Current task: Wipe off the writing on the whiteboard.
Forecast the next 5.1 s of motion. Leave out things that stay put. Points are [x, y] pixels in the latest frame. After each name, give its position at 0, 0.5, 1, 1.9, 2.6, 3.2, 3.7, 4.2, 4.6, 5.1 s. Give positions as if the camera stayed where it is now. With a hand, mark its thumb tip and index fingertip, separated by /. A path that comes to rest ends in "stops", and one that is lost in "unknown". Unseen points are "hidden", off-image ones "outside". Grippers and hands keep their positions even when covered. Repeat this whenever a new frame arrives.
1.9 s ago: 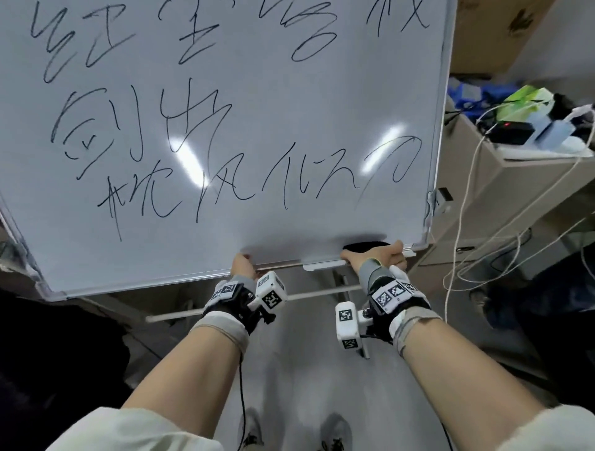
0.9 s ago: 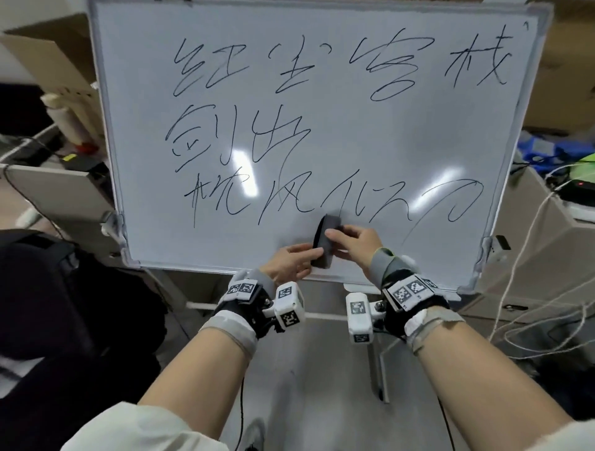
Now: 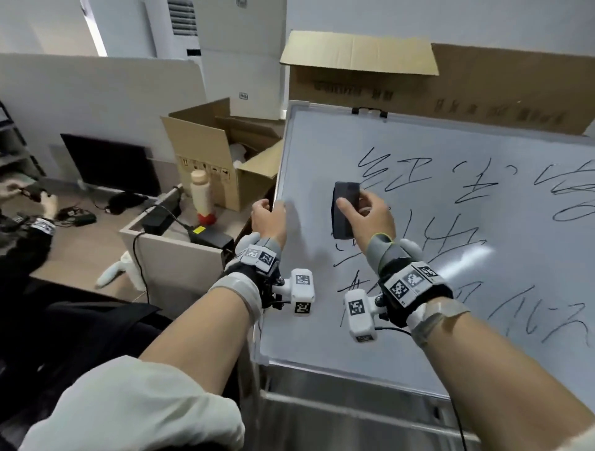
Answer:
black whiteboard eraser: [345, 210] [384, 158] [409, 151] [345, 188] [360, 182] [386, 172] [438, 166] [520, 161] [457, 159] [452, 180]
left hand: [279, 203]/[270, 203] [275, 169]/[281, 189] [280, 168]/[290, 192] [277, 170]/[286, 191] [278, 175]/[287, 195] [276, 177]/[285, 195] [290, 178]/[277, 176] [429, 123]/[421, 127] [420, 126]/[414, 131] [418, 125]/[412, 133]
right hand: [340, 199]/[351, 196] [368, 152]/[389, 145] [395, 144]/[416, 139] [331, 196]/[346, 182] [348, 186]/[363, 169] [374, 174]/[392, 162] [425, 160]/[447, 152] [510, 148]/[531, 146] [441, 157]/[457, 147] [439, 178]/[457, 169]

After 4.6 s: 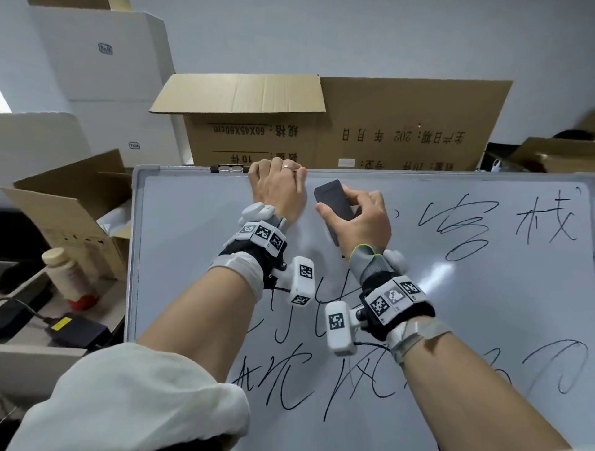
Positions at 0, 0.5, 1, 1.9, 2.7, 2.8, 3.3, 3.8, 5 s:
black whiteboard eraser: [336, 206] [336, 230] [344, 240] [448, 218] [424, 212] [420, 211] [497, 211] [501, 203] [486, 230]
left hand: [298, 168]/[297, 173] [296, 168]/[295, 175] [301, 166]/[300, 175] [301, 168]/[293, 175] [315, 162]/[302, 173] [345, 161]/[334, 167] [387, 167]/[378, 191] stops
right hand: [317, 205]/[337, 191] [321, 229]/[341, 215] [326, 241]/[347, 226] [435, 205]/[454, 204] [410, 205]/[428, 199] [409, 204]/[426, 196] [490, 200]/[507, 200] [489, 192]/[506, 194] [473, 224]/[491, 220]

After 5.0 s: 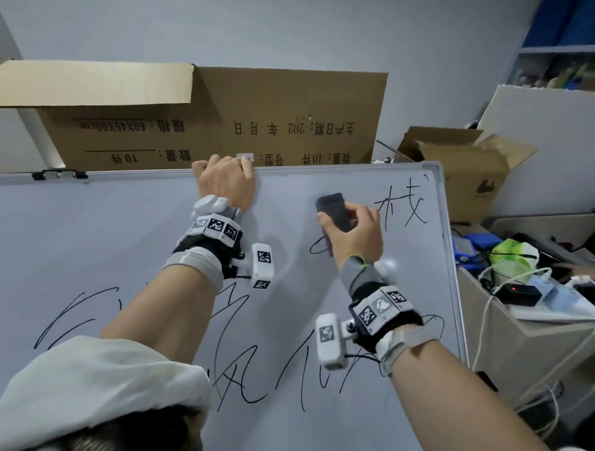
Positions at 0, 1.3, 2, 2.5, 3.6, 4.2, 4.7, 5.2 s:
black whiteboard eraser: [335, 219] [325, 224] [295, 191] [382, 190] [445, 185] [408, 190] [446, 213] [442, 226]
left hand: [241, 160]/[241, 185] [233, 160]/[233, 186] [237, 160]/[239, 186] [261, 156]/[260, 179] [352, 163]/[349, 184] stops
right hand: [320, 214]/[341, 208] [310, 219]/[332, 210] [280, 196]/[300, 179] [372, 181]/[389, 180] [437, 174]/[452, 171] [399, 185]/[415, 176] [440, 200]/[455, 206] [438, 215]/[454, 218]

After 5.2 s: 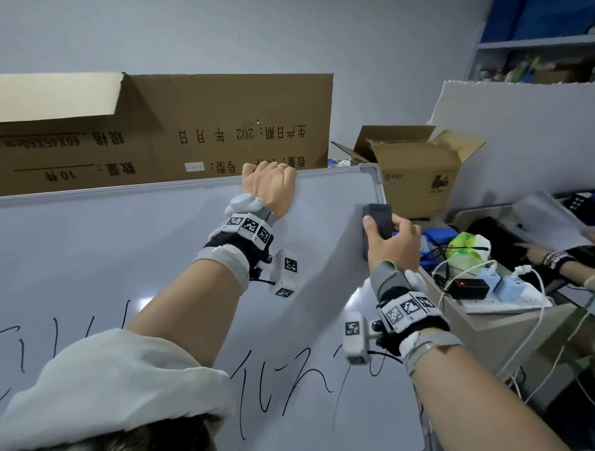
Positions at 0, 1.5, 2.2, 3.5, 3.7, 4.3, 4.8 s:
black whiteboard eraser: [377, 227] outside [131, 300] outside outside outside outside
left hand: [282, 171]/[283, 189] outside outside outside outside outside outside
right hand: [370, 216]/[390, 218] outside [108, 294]/[152, 284] outside outside outside outside

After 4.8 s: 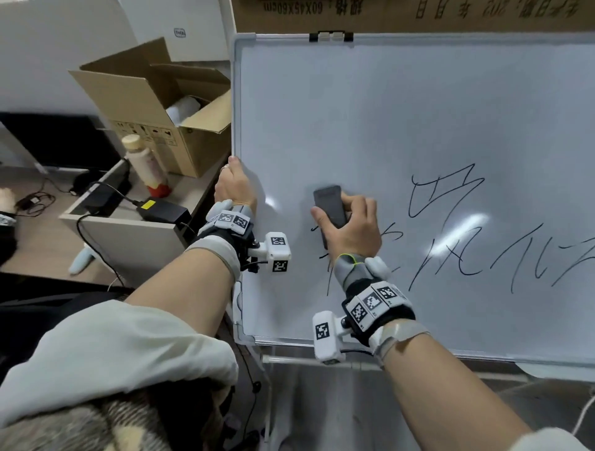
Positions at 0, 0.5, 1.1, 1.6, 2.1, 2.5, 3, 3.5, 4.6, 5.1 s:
black whiteboard eraser: [331, 211] [375, 202] [480, 173] [430, 170] [467, 174] [506, 185] [484, 205] [495, 211] [331, 236] [407, 229]
left hand: [229, 156]/[237, 168] [236, 157]/[242, 172] [380, 100]/[368, 69] [426, 50]/[403, 43] [418, 48]/[402, 35] [423, 52]/[414, 33] [421, 56]/[409, 34] [418, 56]/[408, 35] [236, 220]/[241, 240] [241, 223]/[254, 245]
right hand: [315, 209]/[341, 202] [358, 198]/[385, 189] [472, 160]/[499, 157] [418, 163]/[441, 158] [455, 163]/[481, 165] [501, 169]/[523, 180] [473, 191]/[498, 199] [487, 196]/[510, 206] [315, 244]/[336, 224] [393, 224]/[419, 221]

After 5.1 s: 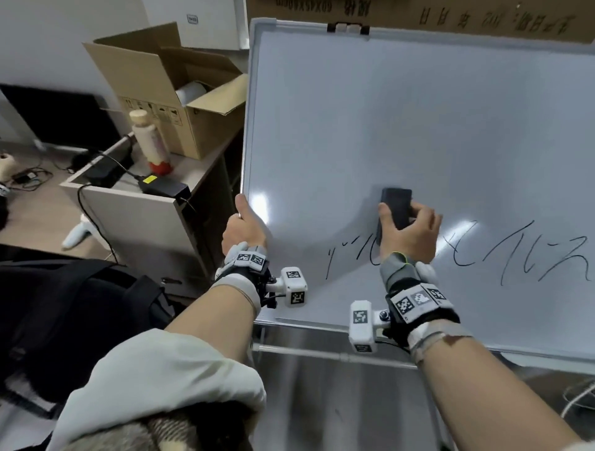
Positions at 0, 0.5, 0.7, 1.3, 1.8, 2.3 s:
black whiteboard eraser: [395, 212] [414, 231] [351, 250] [392, 252] [432, 244] [450, 235]
left hand: [240, 197]/[249, 223] [239, 200]/[252, 225] [236, 199]/[249, 223] [242, 197]/[250, 218] [237, 202]/[245, 219] [287, 281]/[259, 286]
right hand: [382, 206]/[407, 205] [402, 223]/[426, 223] [336, 250]/[359, 243] [376, 247]/[400, 245] [419, 238]/[445, 240] [439, 235]/[458, 222]

